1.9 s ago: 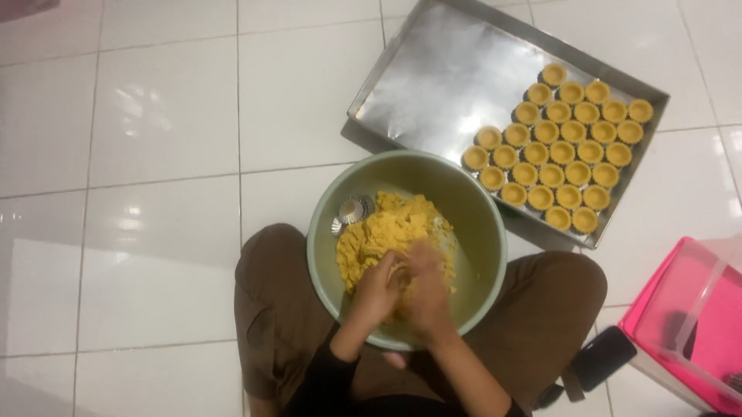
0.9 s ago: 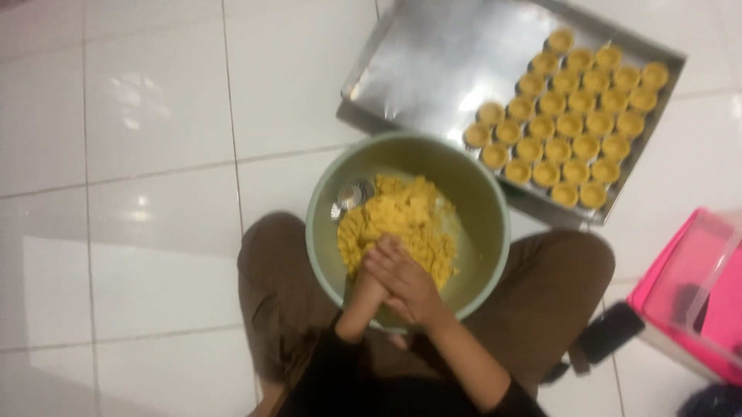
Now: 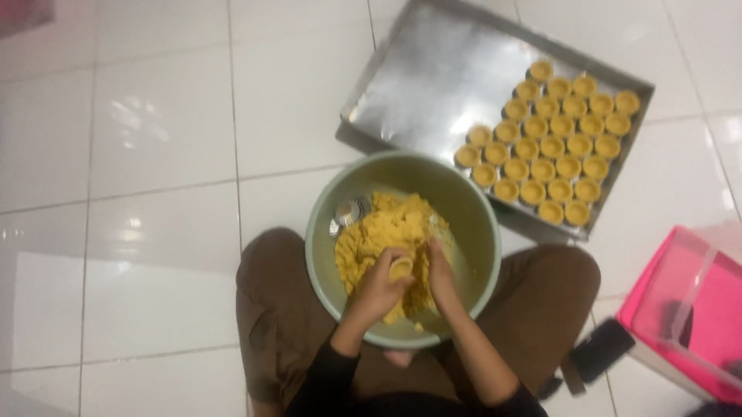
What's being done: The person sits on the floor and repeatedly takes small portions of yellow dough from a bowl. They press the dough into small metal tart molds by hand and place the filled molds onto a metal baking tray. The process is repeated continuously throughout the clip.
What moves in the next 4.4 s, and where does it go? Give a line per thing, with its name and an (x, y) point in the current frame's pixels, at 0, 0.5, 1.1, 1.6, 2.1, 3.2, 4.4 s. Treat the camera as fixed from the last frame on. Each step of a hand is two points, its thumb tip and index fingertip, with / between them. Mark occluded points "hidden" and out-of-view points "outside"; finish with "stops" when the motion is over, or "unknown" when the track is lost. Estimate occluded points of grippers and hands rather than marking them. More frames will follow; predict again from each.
small fluted metal tart mold with dough: (400, 268) hidden hidden hidden (399, 239) (408, 246) (411, 244)
left hand: (399, 273)/(406, 255) (382, 245)/(398, 245) (387, 229)/(407, 226) (396, 237)/(420, 237) (394, 227)/(406, 227) (411, 241)/(409, 230) (409, 239)/(405, 229)
right hand: (427, 229)/(424, 231) (392, 248)/(372, 228) (414, 227)/(395, 213) (420, 240)/(393, 222) (409, 242)/(409, 231) (421, 245)/(419, 226) (422, 247)/(431, 205)

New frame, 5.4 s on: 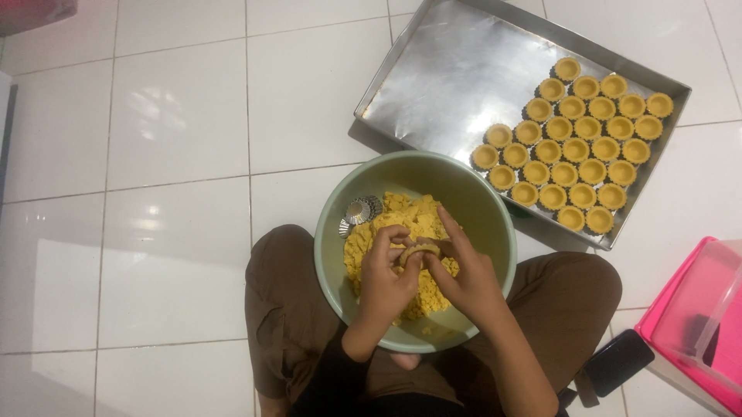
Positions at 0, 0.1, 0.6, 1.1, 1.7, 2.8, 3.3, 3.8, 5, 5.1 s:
small fluted metal tart mold with dough: (420, 256) (419, 255) (417, 252) (413, 254) (412, 252) (400, 262) (414, 275) (431, 265) (508, 116) (508, 116)
left hand: (418, 252)/(412, 235) (415, 250)/(416, 233) (412, 250)/(409, 240) (411, 251)/(408, 242) (414, 250)/(405, 245) (379, 230)/(393, 240) (397, 240)/(424, 247) (402, 222)/(437, 242) (351, 221)/(355, 213) (352, 223)/(355, 217)
right hand: (429, 260)/(445, 204) (429, 259)/(445, 203) (426, 256)/(443, 202) (422, 259)/(438, 197) (422, 257)/(429, 201) (458, 246)/(449, 209) (405, 275)/(406, 274) (428, 297)/(412, 242) (422, 306)/(439, 264) (415, 308)/(444, 264)

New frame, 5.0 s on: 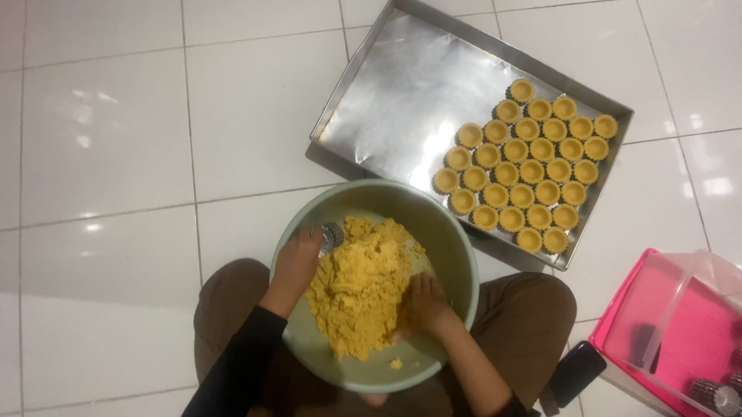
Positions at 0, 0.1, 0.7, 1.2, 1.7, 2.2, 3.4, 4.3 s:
small fluted metal tart mold: (329, 236) (330, 241) (323, 269) (320, 275) (317, 272) (328, 289) hidden (393, 314)
small portion of yellow dough: hidden hidden hidden (403, 349) (406, 348) (423, 325) hidden (395, 311)
left hand: (312, 247)/(317, 238) (313, 250)/(316, 243) (315, 270)/(318, 268) (306, 272)/(310, 272) (304, 273)/(311, 273) (316, 285)/(318, 283) (358, 311)/(380, 298) (400, 313)/(401, 301)
right hand: (392, 336)/(407, 287) (385, 335)/(412, 283) (402, 347)/(407, 332) (395, 346)/(420, 360) (427, 350)/(421, 356) (418, 309)/(418, 308) (377, 349)/(364, 314) (400, 323)/(403, 298)

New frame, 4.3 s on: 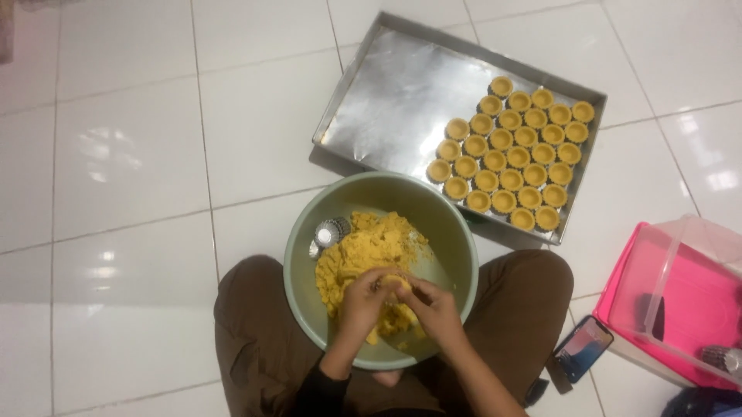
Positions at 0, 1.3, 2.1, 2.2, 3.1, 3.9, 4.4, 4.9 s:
left hand: (398, 283)/(399, 274) (389, 285)/(383, 287) (388, 283)/(380, 277) (390, 286)/(383, 278) (385, 283)/(383, 276) (383, 284)/(385, 278) (388, 286)/(383, 281) (382, 289)/(383, 284)
right hand: (399, 295)/(401, 276) (393, 285)/(396, 253) (395, 286)/(400, 256) (399, 289)/(399, 259) (397, 290)/(407, 255) (399, 287)/(401, 255) (394, 285)/(402, 244) (395, 288)/(403, 242)

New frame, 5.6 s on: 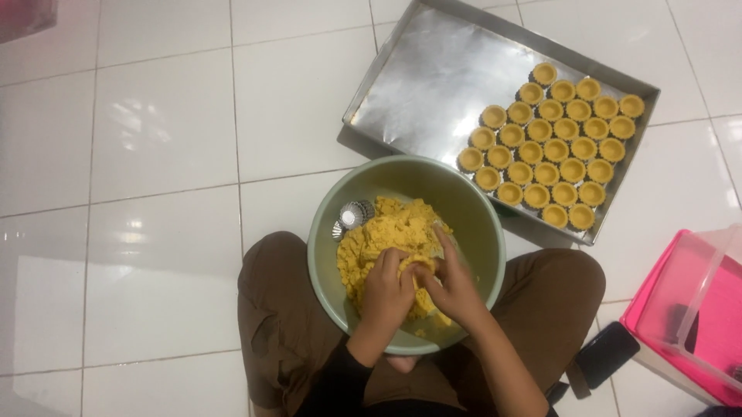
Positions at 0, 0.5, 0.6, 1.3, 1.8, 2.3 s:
left hand: (408, 265)/(409, 260) (421, 265)/(410, 256) (424, 269)/(415, 254) (416, 268)/(406, 270) stops

